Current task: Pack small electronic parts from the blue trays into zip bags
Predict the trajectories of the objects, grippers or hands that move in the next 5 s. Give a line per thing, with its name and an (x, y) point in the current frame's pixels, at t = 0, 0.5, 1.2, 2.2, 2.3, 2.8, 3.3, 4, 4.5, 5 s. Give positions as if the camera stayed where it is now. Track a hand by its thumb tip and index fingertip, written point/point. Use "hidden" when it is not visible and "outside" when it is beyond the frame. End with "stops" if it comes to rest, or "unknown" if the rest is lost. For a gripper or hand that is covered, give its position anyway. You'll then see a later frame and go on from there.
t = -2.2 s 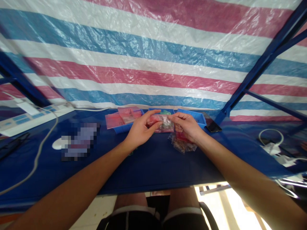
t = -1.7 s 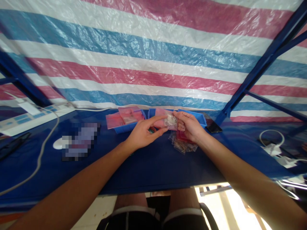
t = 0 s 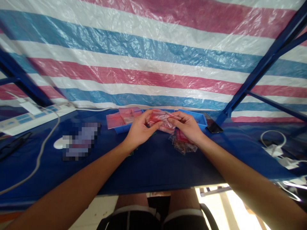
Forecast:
pink zip bag of small parts: (162, 121) (162, 120) (161, 124) (162, 125) (162, 125) (163, 135) (163, 128) (167, 126) (169, 122) (167, 122)
left hand: (163, 123)/(160, 112) (164, 125)/(160, 111) (161, 120)/(157, 111) (160, 118)/(158, 116) (161, 119)/(159, 115) (164, 126)/(165, 123) (166, 131)/(166, 118) (163, 125)/(165, 121) (162, 122)/(162, 121) (161, 120)/(161, 117)
right hand: (169, 120)/(168, 118) (168, 122)/(169, 115) (165, 127)/(167, 121) (169, 122)/(169, 124) (168, 122)/(168, 125) (165, 128)/(161, 127) (167, 123)/(166, 121) (169, 119)/(165, 123) (182, 108)/(171, 119) (171, 118)/(168, 118)

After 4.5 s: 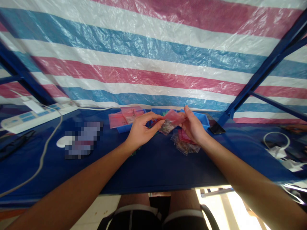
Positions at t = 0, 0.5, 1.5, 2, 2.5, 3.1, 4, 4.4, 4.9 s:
pink zip bag of small parts: (171, 121) (170, 122) (183, 120) (187, 112) (181, 107) (165, 112) (169, 112) stops
small green zip bag: hidden hidden hidden (165, 128) (165, 128) (165, 128) (168, 127) (169, 127) (170, 123)
left hand: (165, 122)/(164, 121) (164, 119)/(164, 116) (161, 122)/(162, 119) (156, 148)/(154, 133) (145, 149)/(146, 141) (146, 156)/(149, 150) (143, 159)/(148, 141) (146, 159)/(147, 143) (143, 158)/(144, 141)
right hand: (185, 107)/(174, 119) (174, 118)/(170, 118) (183, 113)/(183, 110) (192, 104)/(191, 104) (185, 102)/(186, 103) (169, 110)/(167, 103) (169, 140)/(159, 134) (170, 135)/(163, 134) (169, 132)/(164, 130)

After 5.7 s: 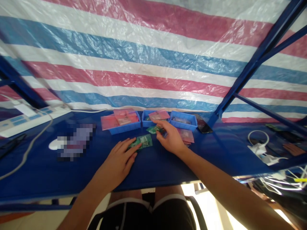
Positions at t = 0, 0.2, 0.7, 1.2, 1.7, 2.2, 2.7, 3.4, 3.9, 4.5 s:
small green zip bag: (154, 129) (151, 126) (142, 126) (144, 127) (146, 132) (147, 128) (147, 124) (174, 105) (170, 108) (173, 110)
left hand: (136, 156)/(142, 144) (142, 140)/(145, 131) (147, 123)/(148, 113) (147, 127)/(149, 122) (149, 132)/(153, 126) (153, 135)/(151, 116) (148, 127)/(148, 123) (150, 152)/(153, 140) (151, 143)/(152, 137) (154, 114)/(155, 108)
right hand: (159, 133)/(153, 122) (154, 126)/(152, 120) (149, 125)/(151, 116) (151, 125)/(150, 123) (152, 125)/(152, 125) (153, 124)/(160, 130) (150, 126)/(151, 119) (180, 107)/(177, 101) (176, 109)/(171, 103) (177, 109)/(173, 105)

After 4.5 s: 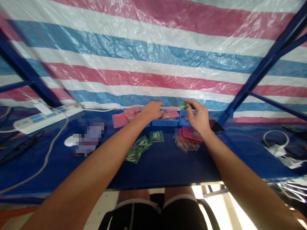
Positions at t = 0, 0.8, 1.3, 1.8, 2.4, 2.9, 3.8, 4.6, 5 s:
pink zip bag of small parts: (170, 114) (171, 114) (149, 99) (144, 115) (132, 114) stops
small green zip bag: (184, 106) (183, 106) (181, 106) (169, 117) stops
small green zip bag: (156, 136) (156, 136) (156, 136) (156, 136) (156, 134) (166, 121) stops
left hand: (162, 111)/(163, 106) (166, 112)/(169, 105) (146, 98)/(146, 89) (144, 109)/(147, 103) (156, 118)/(158, 117) (165, 131)/(167, 117) (160, 122)/(163, 118) (161, 122)/(163, 117) (166, 128)/(167, 116)
right hand: (188, 106)/(184, 101) (188, 106)/(183, 102) (186, 107)/(181, 102) (169, 121)/(166, 116) (160, 139)/(155, 138) (166, 123)/(167, 123) (170, 112)/(164, 117) (168, 115)/(165, 121) (168, 117)/(168, 115)

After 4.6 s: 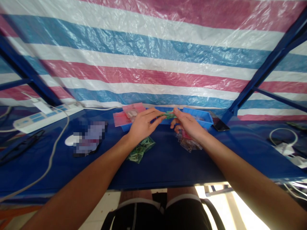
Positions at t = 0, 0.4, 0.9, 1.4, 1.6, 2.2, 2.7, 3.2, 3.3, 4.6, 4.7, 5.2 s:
small green zip bag: (168, 115) (168, 117) (165, 115) (167, 116) (165, 114) (181, 103) (174, 113) (170, 113) stops
pink zip bag of small parts: (189, 141) (189, 141) (189, 141) (189, 141) (189, 141) (189, 141) (189, 141) (188, 134) (188, 134) (167, 126) (167, 127) (173, 111)
left hand: (164, 119)/(166, 115) (169, 126)/(170, 114) (166, 118)/(165, 120) (166, 120)/(167, 117) (165, 118)/(166, 110) (175, 144)/(178, 130) (173, 138)/(174, 135) (171, 137)/(172, 137) (171, 137)/(172, 137) (168, 121)/(166, 107) (168, 120)/(167, 110) (171, 122)/(170, 107)
right hand: (171, 112)/(168, 119) (172, 114)/(171, 112) (170, 115)/(170, 116) (174, 110)/(172, 117) (169, 117)/(174, 122) (185, 105)/(180, 101) (176, 115)/(171, 111) (194, 137)/(189, 135) (195, 136)/(191, 136) (172, 121)/(173, 113) (171, 121)/(172, 113) (176, 114)/(180, 114)

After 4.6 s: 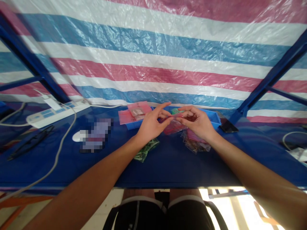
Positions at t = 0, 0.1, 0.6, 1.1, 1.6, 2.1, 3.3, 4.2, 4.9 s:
pink zip bag of small parts: (173, 125) (173, 126) (180, 110) (168, 110) (176, 110) hidden (143, 110) stops
pink zip bag of small parts: (197, 139) (197, 139) (197, 139) (197, 139) (197, 139) (197, 139) (199, 135) (168, 121) (173, 121)
left hand: (174, 119)/(172, 105) (174, 119)/(173, 108) (177, 121)/(176, 106) (167, 113)/(165, 99) (175, 117)/(166, 97) unknown
right hand: (178, 120)/(179, 111) (178, 120)/(178, 112) (183, 113)/(186, 113) (179, 117)/(179, 109) (184, 111)/(187, 108) (185, 110)/(184, 110) (198, 134)/(192, 128) (171, 119)/(168, 117) (175, 121)/(176, 113)

